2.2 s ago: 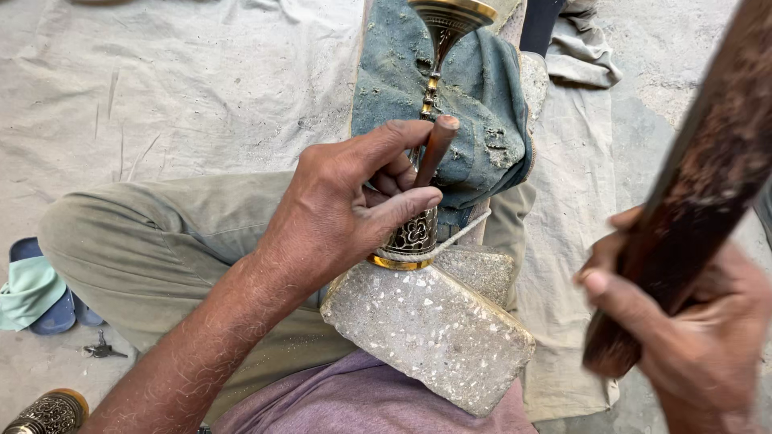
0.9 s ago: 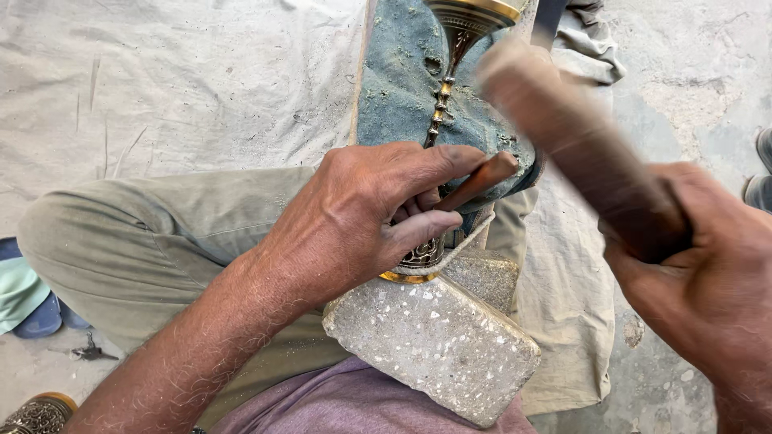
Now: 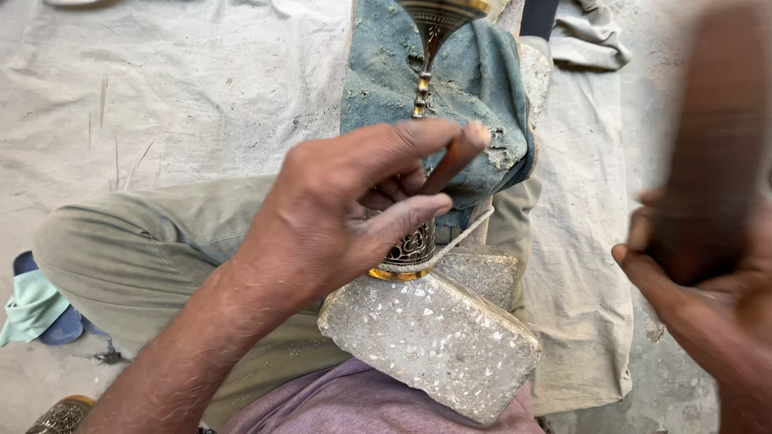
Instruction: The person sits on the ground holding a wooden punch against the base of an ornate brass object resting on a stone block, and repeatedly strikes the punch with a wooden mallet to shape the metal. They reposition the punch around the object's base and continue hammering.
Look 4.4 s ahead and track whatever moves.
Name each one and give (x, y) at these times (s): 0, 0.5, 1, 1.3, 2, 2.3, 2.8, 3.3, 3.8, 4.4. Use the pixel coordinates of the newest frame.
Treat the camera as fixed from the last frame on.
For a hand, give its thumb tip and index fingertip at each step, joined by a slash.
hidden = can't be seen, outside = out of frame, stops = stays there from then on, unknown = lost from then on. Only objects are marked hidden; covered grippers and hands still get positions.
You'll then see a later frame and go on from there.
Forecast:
dark wooden mallet: (712, 151) (634, 151) (684, 164) (580, 208) (656, 213) (686, 164) (591, 176) (687, 152) (673, 153) (694, 157)
wooden-handled punch: (451, 164) (491, 172) (495, 177) (504, 187) (489, 179) (444, 168) (472, 172) (474, 177) (479, 181) (479, 185)
left hand: (445, 215)/(458, 125) (475, 213)/(514, 141) (477, 219)/(506, 151) (477, 227)/(515, 165) (489, 221)/(527, 141) (454, 213)/(449, 157) (465, 217)/(473, 144) (462, 223)/(483, 149) (461, 224)/(484, 152) (457, 227)/(483, 161)
right hand: (624, 248)/(651, 197) (570, 244)/(590, 210) (595, 245)/(619, 208) (579, 265)/(597, 235) (567, 272)/(586, 249) (605, 254)/(624, 231) (620, 255)/(625, 234) (617, 257)/(627, 228) (614, 249)/(624, 204) (615, 270)/(637, 211)

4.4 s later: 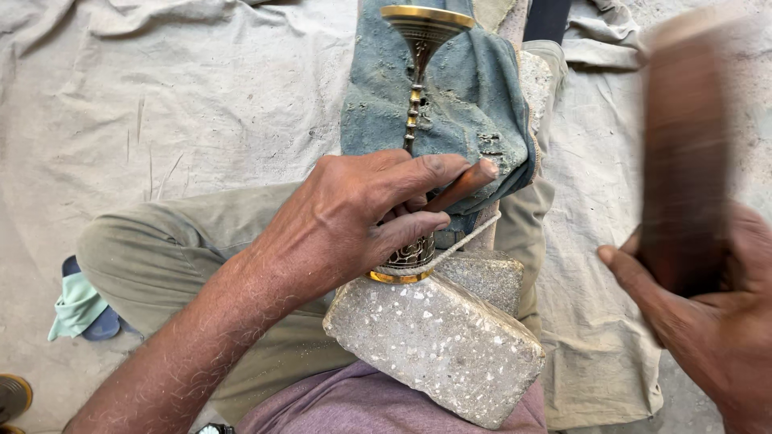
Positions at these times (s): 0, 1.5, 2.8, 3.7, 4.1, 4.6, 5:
dark wooden mallet: (688, 157) (665, 226) hidden hidden hidden (682, 244) (729, 143)
wooden-handled punch: (460, 188) (386, 162) (320, 237) (423, 301) (336, 185) (411, 187) (427, 192)
left hand: (440, 230)/(463, 166) (389, 212)/(389, 137) (331, 265)/(326, 217) (384, 315)/(414, 266) (359, 228)/(344, 174) (414, 235)/(410, 162) (423, 235)/(424, 166)
right hand: (611, 273)/(631, 214) (585, 273)/(625, 198) (544, 286)/(551, 266) (370, 24)/outside (498, 331)/(522, 258) (576, 326)/(619, 276) (622, 272)/(650, 240)

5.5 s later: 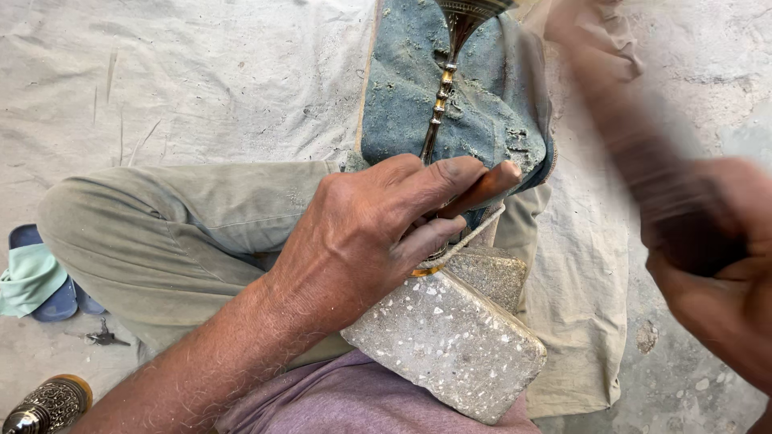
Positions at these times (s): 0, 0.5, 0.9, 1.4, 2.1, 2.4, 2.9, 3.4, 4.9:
dark wooden mallet: (639, 145) (598, 132) (615, 134) (742, 226) (739, 163) (610, 192) (733, 149) (710, 163) (651, 150)
right hand: (639, 240)/(650, 185) (618, 233)/(635, 183) (611, 236)/(636, 193) (672, 255)/(709, 209) (664, 276)/(681, 224) (648, 261)/(653, 218) (652, 246)/(671, 222) (655, 255)/(680, 229) (640, 236)/(664, 199)

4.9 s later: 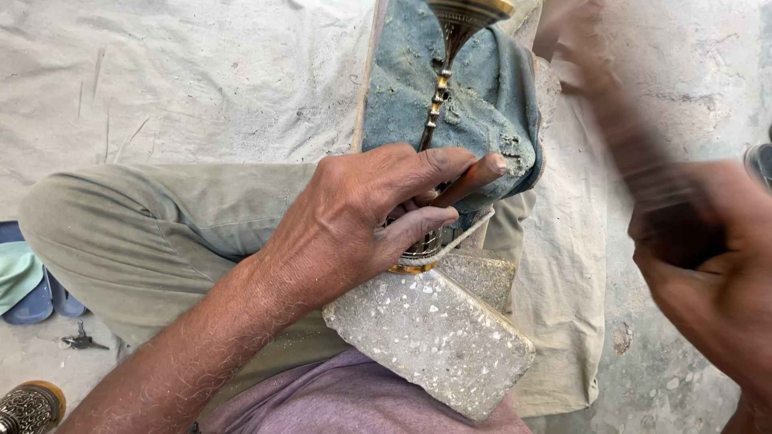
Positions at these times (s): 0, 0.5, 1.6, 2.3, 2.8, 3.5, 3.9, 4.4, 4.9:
dark wooden mallet: (633, 145) (647, 121) (544, 127) (692, 90) (549, 143) (659, 95) (657, 105) (604, 164) (727, 229)
wooden-handled punch: (467, 182) (460, 175) (462, 174) (463, 173) (458, 176) (463, 167) (460, 166) (459, 168) (462, 152)
left hand: (450, 222)/(469, 157) (447, 220)/(465, 148) (449, 218)/(464, 149) (445, 217)/(463, 148) (447, 218)/(464, 147) (444, 211)/(467, 142) (445, 209)/(465, 137) (447, 210)/(468, 138) (452, 197)/(480, 120)
right hand: (624, 229)/(647, 192) (617, 212)/(653, 183) (611, 205)/(606, 165) (598, 190)/(622, 150) (607, 201)/(612, 169) (591, 178)/(621, 146) (606, 203)/(639, 179) (623, 231)/(638, 199) (643, 230)/(705, 190)

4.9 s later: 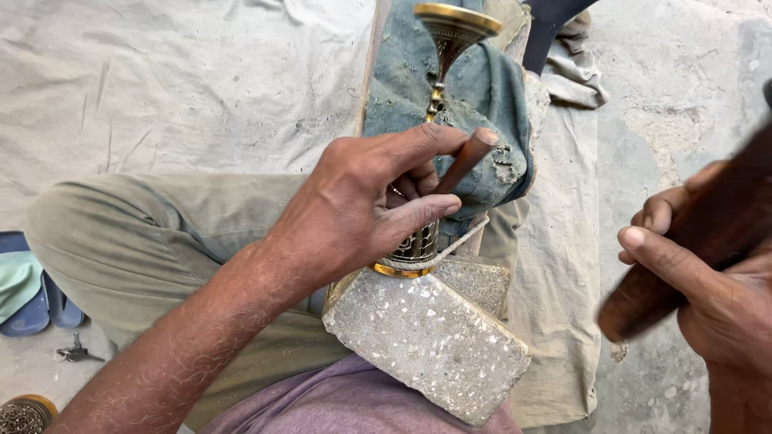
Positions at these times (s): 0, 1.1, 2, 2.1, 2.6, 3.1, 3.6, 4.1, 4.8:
dark wooden mallet: (706, 235) (606, 192) (683, 174) (602, 191) (691, 172) (653, 191) (704, 271) (538, 90) (732, 46)
wooden-handled punch: (462, 164) (480, 167) (481, 165) (480, 166) (476, 164) (469, 161) (437, 153) (352, 166) (376, 151)
left hand: (453, 206)/(478, 135) (461, 212)/(486, 148) (460, 213)/(488, 146) (459, 213)/(484, 146) (457, 209)/(481, 145) (454, 210)/(478, 142) (434, 202)/(446, 132) (388, 190)/(357, 160) (405, 194)/(381, 129)
right hand: (630, 236)/(685, 199) (609, 272)/(618, 202) (612, 253)/(634, 208) (606, 271)/(617, 208) (617, 245)/(647, 224) (590, 269)/(626, 188) (626, 240)/(675, 186) (605, 149)/(596, 58) (606, 144)/(613, 130)

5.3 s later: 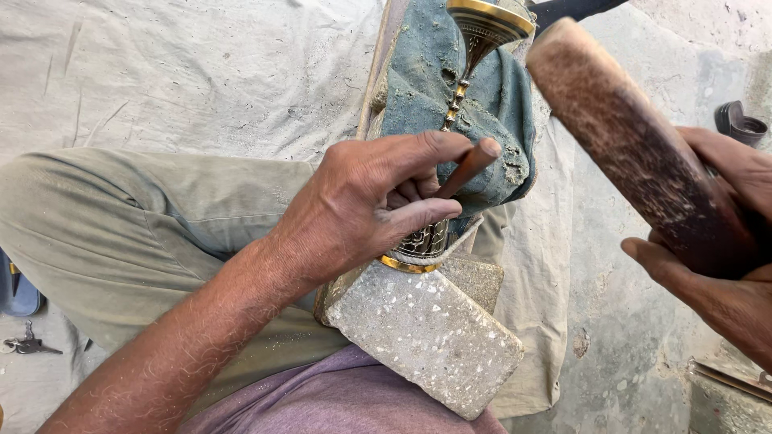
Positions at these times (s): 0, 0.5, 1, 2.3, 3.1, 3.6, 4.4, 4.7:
dark wooden mallet: (639, 151) (619, 177) (670, 136) (655, 172) (676, 275) (664, 198) (616, 217) (621, 233)
wooden-handled punch: (466, 170) (470, 172) (474, 177) (493, 205) (494, 203) (490, 217) (495, 219) (502, 226)
left hand: (457, 210)/(475, 141) (455, 217)/(479, 146) (453, 222)/(485, 153) (471, 240)/(491, 187) (492, 240)/(514, 172) (471, 246)/(488, 195) (469, 249)/(492, 197) (495, 251)/(514, 197)
right hand: (629, 252)/(644, 164) (616, 249)/(645, 161) (592, 234)/(617, 193) (608, 269)/(631, 230) (643, 246)/(704, 181) (603, 298)/(637, 224) (611, 297)/(650, 233) (595, 308)/(635, 239)

